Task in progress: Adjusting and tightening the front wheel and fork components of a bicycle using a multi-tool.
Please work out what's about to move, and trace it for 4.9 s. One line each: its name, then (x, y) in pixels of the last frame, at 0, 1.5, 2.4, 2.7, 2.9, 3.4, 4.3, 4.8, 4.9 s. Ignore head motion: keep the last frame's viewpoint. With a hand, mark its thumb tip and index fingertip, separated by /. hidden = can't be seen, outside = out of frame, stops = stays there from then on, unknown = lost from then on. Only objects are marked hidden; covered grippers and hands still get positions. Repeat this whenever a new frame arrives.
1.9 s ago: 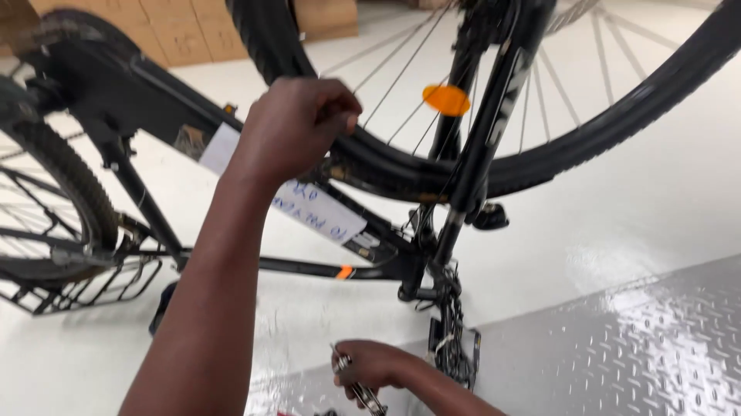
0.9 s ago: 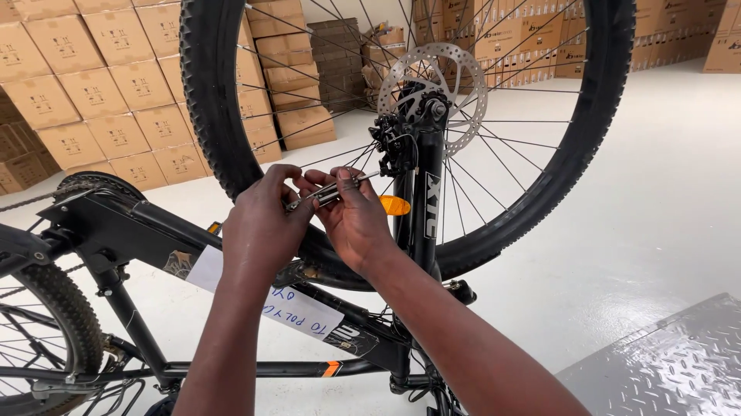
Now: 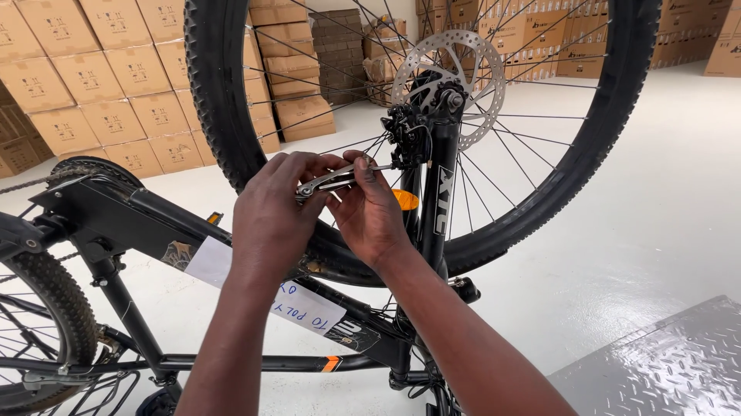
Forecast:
left hand: (324, 194)/(321, 171) (323, 191)/(329, 181) (312, 175)/(293, 151) (315, 182)/(296, 146) (320, 181)/(299, 153) (310, 196)/(313, 179) (321, 186)/(321, 178) (324, 185)/(317, 177) (325, 180)/(305, 165)
right hand: (365, 156)/(351, 157) (349, 155)/(337, 185) (348, 176)/(344, 164) (350, 178)/(347, 160) (352, 180)/(351, 160) (356, 170)/(350, 170) (345, 176)/(344, 161) (341, 159)/(342, 178) (340, 165)/(344, 178)

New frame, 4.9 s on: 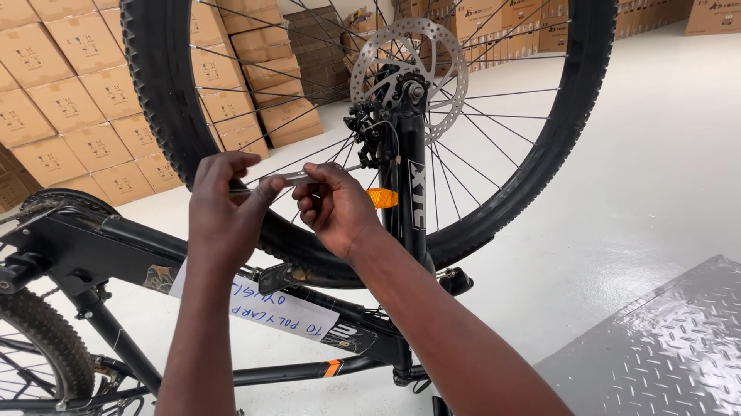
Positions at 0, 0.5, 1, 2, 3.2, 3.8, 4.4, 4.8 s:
silver folding multi-tool: (294, 179) (297, 182) (294, 171) (298, 181) (296, 178) (308, 176) (311, 180) (300, 174)
left hand: (287, 180)/(266, 168) (283, 192)/(276, 179) (277, 183)/(264, 145) (278, 196)/(279, 194) (283, 184)/(283, 180) (285, 168)/(284, 178) (291, 188)/(295, 195) (283, 181)/(235, 130)
right hand: (305, 164)/(312, 176) (312, 164)/(309, 176) (308, 165)/(308, 167) (296, 155)/(294, 173) (331, 150)/(320, 169) (329, 166)/(316, 145) (310, 154)/(309, 165) (311, 160)/(314, 163)

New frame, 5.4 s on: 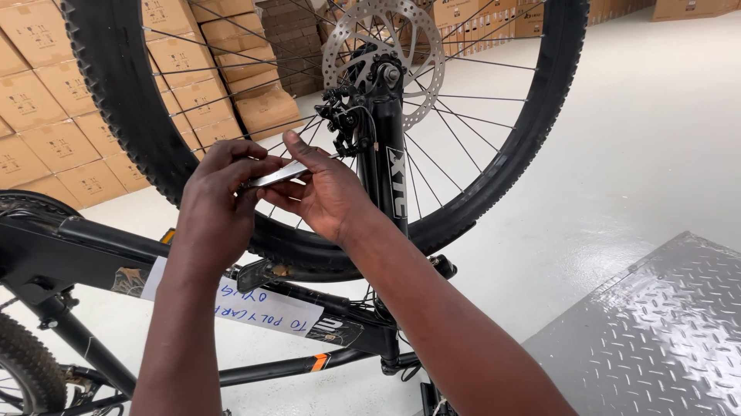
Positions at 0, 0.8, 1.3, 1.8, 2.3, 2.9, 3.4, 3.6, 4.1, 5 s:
silver folding multi-tool: (279, 174) (289, 172) (278, 168) (274, 190) (292, 194) (274, 168) (269, 165) (266, 155) (271, 163) (274, 171)
left hand: (266, 187)/(282, 161) (255, 182)/(259, 184) (261, 177)/(254, 171) (272, 213)/(255, 195) (281, 209)/(290, 212) (257, 175)/(254, 163) (245, 158)/(233, 145) (228, 141)/(227, 137) (243, 147)/(244, 152) (251, 179)/(242, 183)
right hand: (290, 141)/(297, 156) (306, 139)/(308, 151) (282, 135)/(289, 148) (284, 138)/(297, 158) (284, 158)/(291, 148) (302, 132)/(296, 160) (287, 143)/(286, 150) (291, 152)/(296, 153) (297, 165)/(305, 151) (283, 138)/(288, 156)

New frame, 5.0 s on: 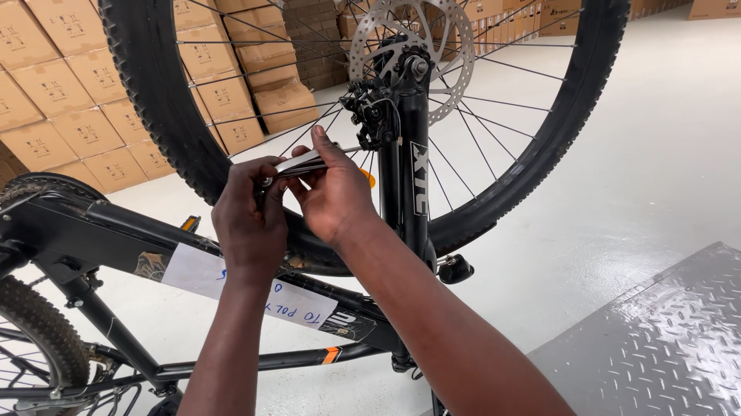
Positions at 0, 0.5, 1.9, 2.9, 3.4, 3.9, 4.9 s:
silver folding multi-tool: (301, 164) (304, 184) (335, 194) (340, 160) (315, 165) (315, 177) (311, 179)
left hand: (279, 171)/(270, 174) (288, 176)/(297, 195) (323, 220)/(307, 215) (334, 202)/(332, 169) (308, 180)/(307, 162) (291, 189)/(302, 185) (322, 191)/(321, 181)
right hand: (311, 130)/(315, 149) (316, 139)/(315, 160) (324, 133)/(333, 163) (329, 160)/(337, 147) (340, 155)/(334, 153) (356, 151)/(337, 142) (320, 200)/(317, 198)

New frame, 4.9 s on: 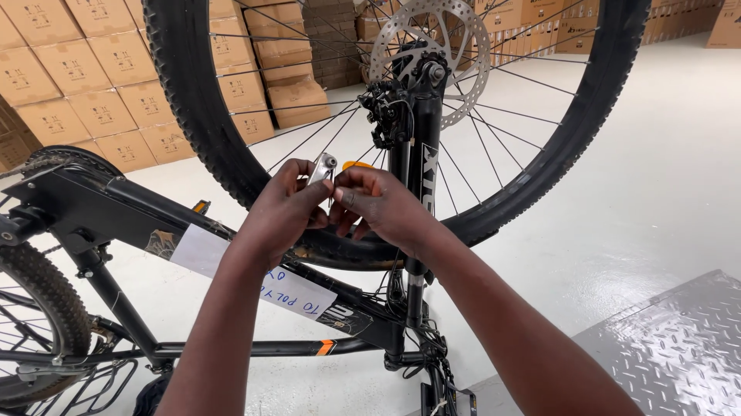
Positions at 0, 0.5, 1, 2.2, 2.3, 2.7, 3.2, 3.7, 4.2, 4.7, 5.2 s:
silver folding multi-tool: (321, 176) (316, 191) (336, 180) (341, 188) (342, 186) (337, 159) (349, 162) (327, 171) (317, 200) (324, 195) (353, 181)
left hand: (330, 188)/(330, 178) (338, 157)/(332, 157) (343, 145)/(336, 145) (361, 135)/(357, 148) (361, 134)/(355, 145) (363, 134)/(354, 142) (380, 156)/(363, 150) (358, 144)/(345, 152) (337, 158)/(333, 162) (326, 150)/(328, 153) (361, 140)/(358, 145)
right hand: (328, 196)/(324, 195) (346, 186)/(337, 189) (438, 110)/(433, 111) (420, 136)/(428, 126) (412, 147)/(426, 131) (395, 169)/(418, 148) (399, 170)/(417, 154) (409, 188)/(431, 154) (339, 194)/(346, 197) (370, 175)/(364, 176) (422, 159)/(434, 147)

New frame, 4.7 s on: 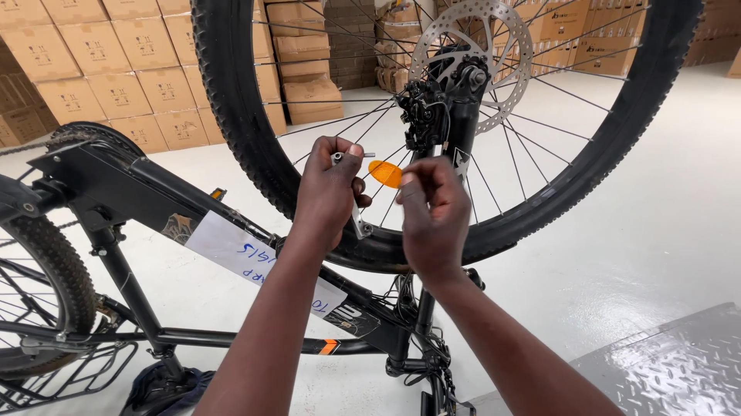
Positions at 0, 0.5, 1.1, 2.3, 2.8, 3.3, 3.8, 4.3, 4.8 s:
silver folding multi-tool: (350, 194) (379, 182) (375, 166) (378, 171) (378, 165) (358, 156) (338, 148) (352, 175) (358, 126)
left hand: (357, 149)/(358, 152) (391, 142)/(388, 147) (394, 150)/(391, 150) (386, 170)/(387, 145) (387, 168)/(383, 143) (371, 158)/(367, 143) (362, 140)/(359, 133) (365, 128)/(366, 135) (374, 63)/(363, 82)
right hand: (402, 178)/(396, 179) (453, 167)/(465, 155) (433, 184)/(447, 163) (373, 205)/(368, 201) (544, 146)/(539, 146) (567, 167)/(574, 151) (683, 104)/(688, 76) (548, 142)/(535, 137) (510, 143)/(496, 140)

